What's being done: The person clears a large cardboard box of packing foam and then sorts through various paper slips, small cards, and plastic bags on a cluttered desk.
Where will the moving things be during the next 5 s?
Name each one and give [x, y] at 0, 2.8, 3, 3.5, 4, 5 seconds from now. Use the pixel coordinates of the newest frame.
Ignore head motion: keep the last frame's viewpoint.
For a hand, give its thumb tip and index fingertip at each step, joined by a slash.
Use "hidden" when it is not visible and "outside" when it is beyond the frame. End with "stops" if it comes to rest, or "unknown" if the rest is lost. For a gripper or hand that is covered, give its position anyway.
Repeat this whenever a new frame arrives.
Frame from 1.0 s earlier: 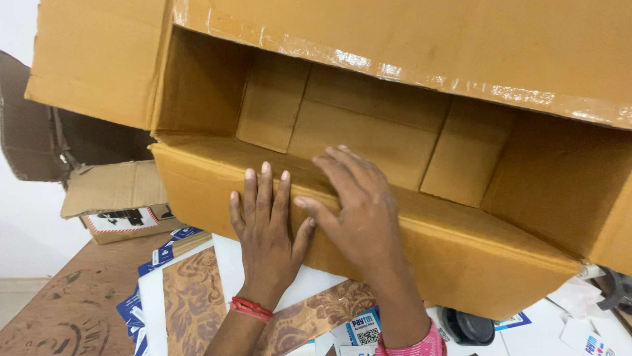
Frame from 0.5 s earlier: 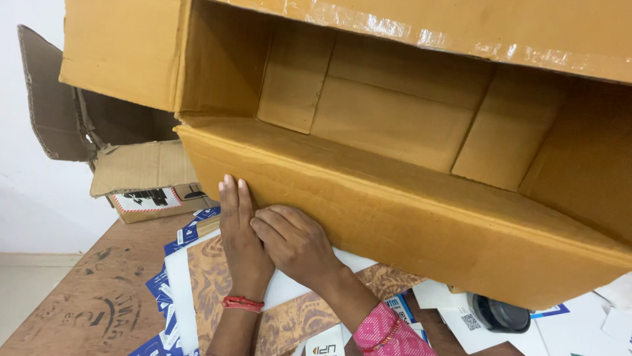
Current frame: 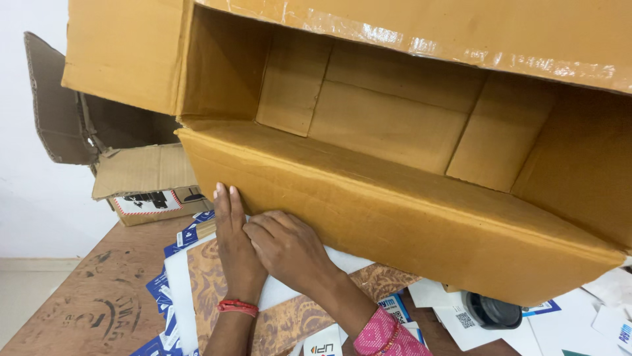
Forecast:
large yellow-brown cardboard box: [380, 133] [266, 129] [243, 93] [249, 90] [231, 110] [211, 141]
left hand: [257, 218]/[232, 185] [326, 225]/[325, 181] [317, 202]/[304, 165] [273, 200]/[260, 164] [270, 196]/[242, 177] [311, 136]/[301, 126]
right hand: [254, 240]/[248, 226] outside [281, 109]/[283, 60] [359, 159]/[373, 124] [332, 148]/[333, 97] [324, 157]/[323, 100]

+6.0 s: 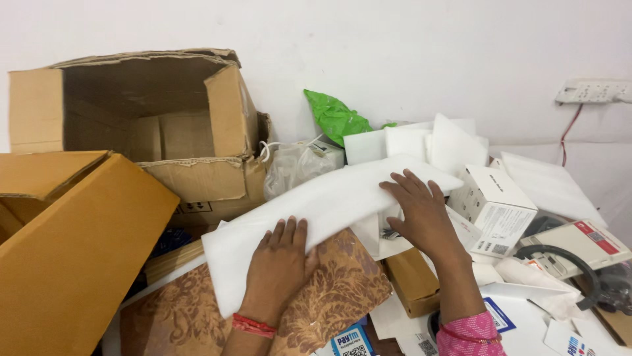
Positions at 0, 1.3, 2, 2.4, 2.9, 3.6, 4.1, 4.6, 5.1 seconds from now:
long white foam sheet: [326, 210] [322, 147] [363, 214] [451, 223] [465, 192] [475, 172] [138, 242] [450, 84] [347, 178]
brown floral-patterned board: [286, 307] [286, 288] [377, 269] [397, 138] [382, 147] [423, 188] stops
left hand: [314, 251]/[299, 222] [259, 230]/[251, 211] [270, 236]/[273, 217] [350, 234]/[365, 204] [372, 219]/[362, 171] [275, 320]/[249, 241] [261, 284]/[230, 240] [256, 276]/[251, 261] [259, 278]/[254, 258]
right hand: [389, 224]/[385, 186] [326, 213]/[343, 187] [470, 173]/[461, 164] [504, 185]/[481, 175] [498, 197]/[467, 179] [459, 178]/[534, 175] [292, 239]/[314, 185] [405, 164]/[417, 154] [383, 188]/[418, 169]

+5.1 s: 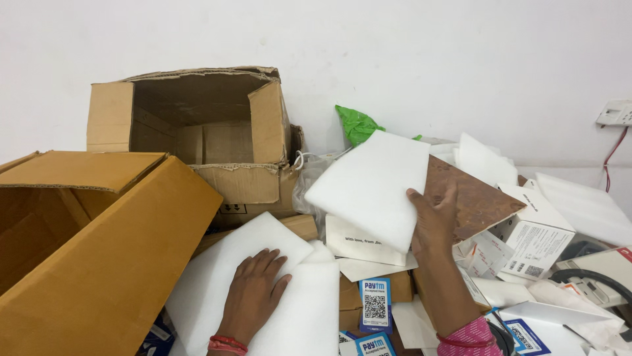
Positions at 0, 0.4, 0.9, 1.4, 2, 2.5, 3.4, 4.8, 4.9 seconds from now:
long white foam sheet: [373, 186] [459, 157] stops
white rectangular foam sheet: [308, 311] [308, 311] [282, 321] [267, 315] [413, 192] [402, 199] stops
white rectangular foam sheet: [237, 272] [237, 272] [240, 268] [238, 261] [258, 214] [352, 212] [433, 186] stops
left hand: [286, 277]/[283, 258] [282, 272]/[283, 259] [244, 255]/[254, 245] [246, 251]/[259, 241] [271, 272]/[256, 230] [313, 261]/[326, 229] [368, 343]/[368, 321] [364, 339]/[352, 329] [359, 333]/[349, 329]
right hand: [409, 196]/[445, 179] [299, 279]/[293, 262] [295, 343]/[256, 308] [280, 299]/[261, 281] [422, 228]/[416, 188] [365, 234]/[381, 167] [363, 264]/[362, 250] [364, 297]/[355, 274] [370, 301]/[353, 275]

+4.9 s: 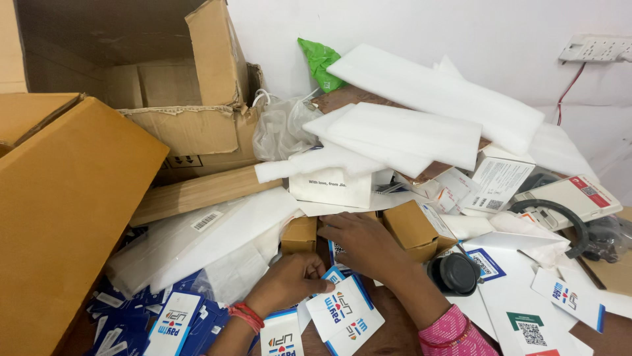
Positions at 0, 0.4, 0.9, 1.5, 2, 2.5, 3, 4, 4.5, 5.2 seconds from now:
stack of Paytm QR cards: [338, 253] [320, 258] [303, 241] [295, 257] [316, 257] [303, 268] [298, 267] [318, 257] [324, 266] [293, 243]
bunch of white Paytm UPI cards: [344, 313] [344, 313] [344, 313] [344, 313] [338, 319] [347, 250] [311, 252] hidden hidden hidden
left hand: [329, 290]/[319, 287] [311, 240]/[305, 226] [286, 226]/[276, 217] [300, 225]/[297, 218] [342, 257]/[331, 231] [304, 226]/[319, 228] [295, 226]/[298, 218] [319, 248]/[325, 231] [326, 252]/[320, 231] [308, 234]/[321, 234]
right hand: [340, 258]/[322, 233] [337, 249]/[322, 235] [335, 236]/[343, 233] [308, 292]/[303, 264] [349, 339]/[328, 290] [344, 233]/[340, 228] [326, 238]/[323, 227] [312, 260]/[309, 243] [313, 283]/[303, 257] [340, 230]/[337, 229]

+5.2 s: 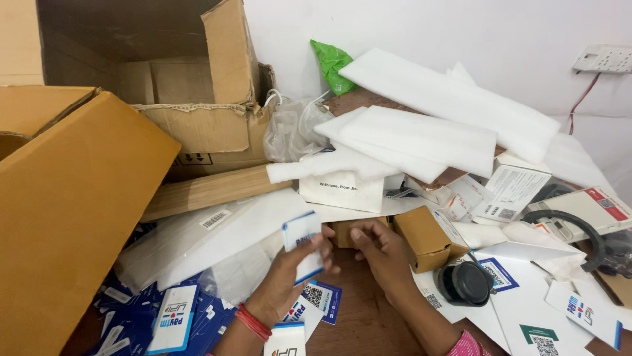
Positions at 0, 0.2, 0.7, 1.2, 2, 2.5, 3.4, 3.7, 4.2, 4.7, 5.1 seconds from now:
stack of Paytm QR cards: [303, 247] [275, 237] [278, 238] [263, 229] [272, 234] [277, 237] [302, 243] [311, 264] [313, 267] [311, 270] [308, 265]
small stack of Paytm UPI cards: [285, 342] [285, 342] [311, 308] [290, 294] [311, 304] [302, 316] [331, 267] [326, 283] hidden hidden hidden
left hand: [318, 239]/[331, 238] [288, 223]/[300, 223] [295, 223]/[304, 226] [276, 215]/[288, 213] [289, 220]/[298, 220] [294, 224]/[301, 226] [315, 237]/[316, 234] [309, 241]/[323, 241] [294, 228]/[322, 235] [289, 227]/[321, 246] [304, 230]/[327, 245]
right hand: [350, 235]/[347, 234] [304, 314]/[307, 289] [314, 285]/[310, 278] [286, 321]/[293, 268] [313, 325]/[306, 276] [313, 336]/[310, 288] [327, 257]/[335, 238] [316, 263]/[329, 247] [307, 302]/[305, 235] [312, 323]/[304, 233] [302, 308]/[311, 228]

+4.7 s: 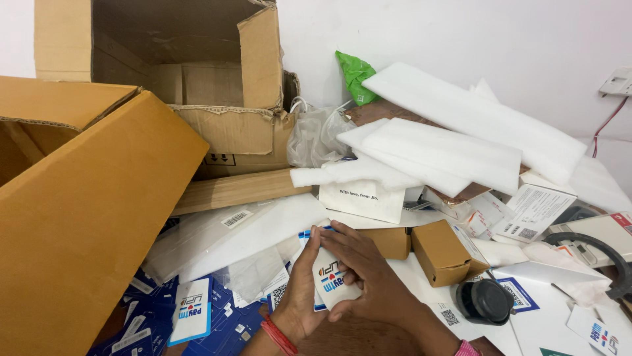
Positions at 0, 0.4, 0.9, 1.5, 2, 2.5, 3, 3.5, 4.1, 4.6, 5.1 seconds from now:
stack of Paytm QR cards: [331, 272] [328, 266] [331, 271] [263, 228] [270, 230] [258, 229] [254, 228] [232, 226] [237, 219] [234, 211] [198, 210]
blue Paytm QR cards: [279, 296] [279, 296] [279, 296] [279, 296] [283, 288] [288, 274] [294, 259] [300, 242] [307, 228] [296, 253] [296, 271]
bunch of white paper slips: hidden hidden hidden [296, 252] [296, 252] [299, 229] [292, 223] [284, 244] [288, 234] [275, 241] [251, 225]
left hand: [312, 227]/[342, 249] [326, 232]/[347, 248] [333, 238]/[350, 260] [261, 197]/[278, 205] [269, 197]/[286, 208] [253, 197]/[272, 205] [246, 195]/[266, 204] [216, 194]/[240, 197] [246, 195]/[256, 210] [262, 221]/[267, 212] [227, 208]/[221, 203]
right hand: [329, 324]/[325, 235] [319, 309]/[333, 230] [313, 320]/[335, 237] [289, 346]/[290, 304] [296, 309]/[302, 273] [294, 274]/[293, 264] [296, 249]/[298, 246] [329, 232]/[314, 213] [318, 202]/[325, 181] [295, 241]/[301, 206] [304, 264]/[309, 239]

